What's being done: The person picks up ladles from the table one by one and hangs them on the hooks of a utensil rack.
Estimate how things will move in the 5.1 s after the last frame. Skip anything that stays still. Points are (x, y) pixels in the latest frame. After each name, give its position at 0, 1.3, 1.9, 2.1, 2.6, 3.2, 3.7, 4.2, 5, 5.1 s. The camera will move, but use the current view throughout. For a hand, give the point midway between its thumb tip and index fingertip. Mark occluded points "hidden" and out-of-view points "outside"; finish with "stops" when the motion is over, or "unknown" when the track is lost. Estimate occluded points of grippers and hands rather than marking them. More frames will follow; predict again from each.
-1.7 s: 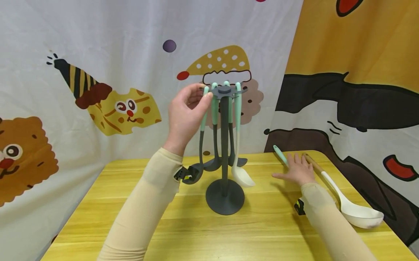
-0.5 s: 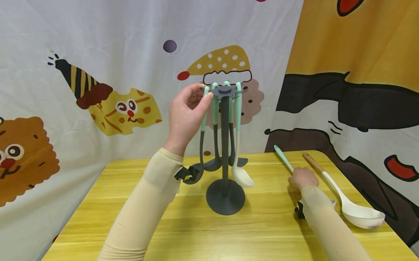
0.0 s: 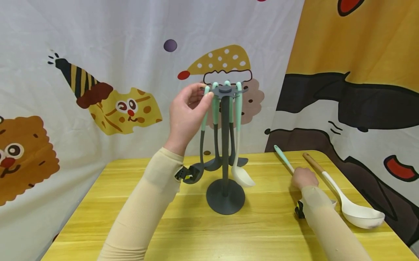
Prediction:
white ladle with mint green handle: (293, 171) (296, 169) (295, 165) (294, 163) (290, 156) (285, 150) (278, 147) (271, 148) (256, 151) (255, 151)
right hand: (299, 179) (298, 175) (296, 168) (294, 165) (291, 157) (282, 152) (276, 152) (267, 153) (251, 159) (250, 159)

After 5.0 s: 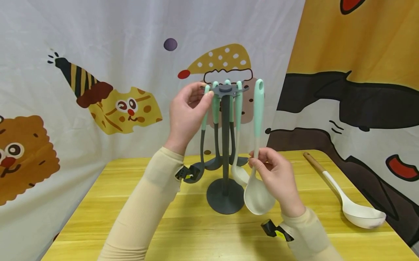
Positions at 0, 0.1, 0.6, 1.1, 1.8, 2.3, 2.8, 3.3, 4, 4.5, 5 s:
white ladle with mint green handle: (256, 151) (255, 151) (252, 150) (250, 149) (246, 149) stops
right hand: (252, 159) (250, 159) (248, 157) (246, 156) (242, 157) (241, 157) (242, 155) (246, 151) (249, 157) (255, 159) (266, 157)

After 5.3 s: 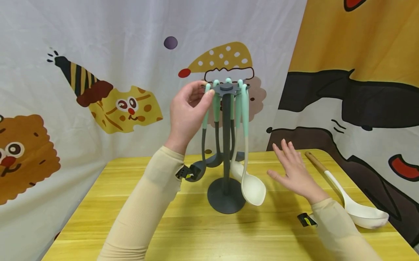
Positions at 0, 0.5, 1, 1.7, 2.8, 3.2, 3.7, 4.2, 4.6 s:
white ladle with wooden handle: (342, 191) (342, 191) (342, 191) (342, 191) (342, 190) hidden hidden hidden (332, 171)
right hand: (272, 158) (284, 159) (295, 160) (315, 163) (327, 179) unknown

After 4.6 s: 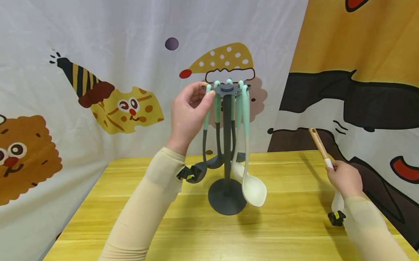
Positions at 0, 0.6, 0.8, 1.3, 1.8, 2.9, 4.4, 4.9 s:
white ladle with wooden handle: (333, 172) (325, 166) (323, 165) (317, 162) (308, 165) (282, 180) (253, 182) (245, 175)
right hand: (333, 169) (326, 163) (324, 163) (319, 160) (308, 164) (280, 182) (249, 186) (242, 179)

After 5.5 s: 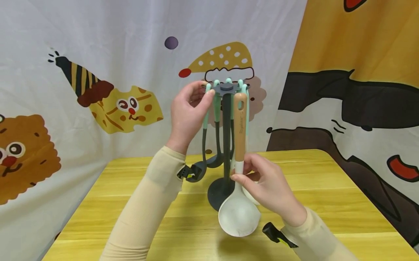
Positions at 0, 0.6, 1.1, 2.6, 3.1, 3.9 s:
white ladle with wooden handle: (239, 169) (231, 162) (227, 158) (218, 150) stops
right hand: (239, 176) (231, 168) (226, 165) (224, 156) (231, 161) (247, 170)

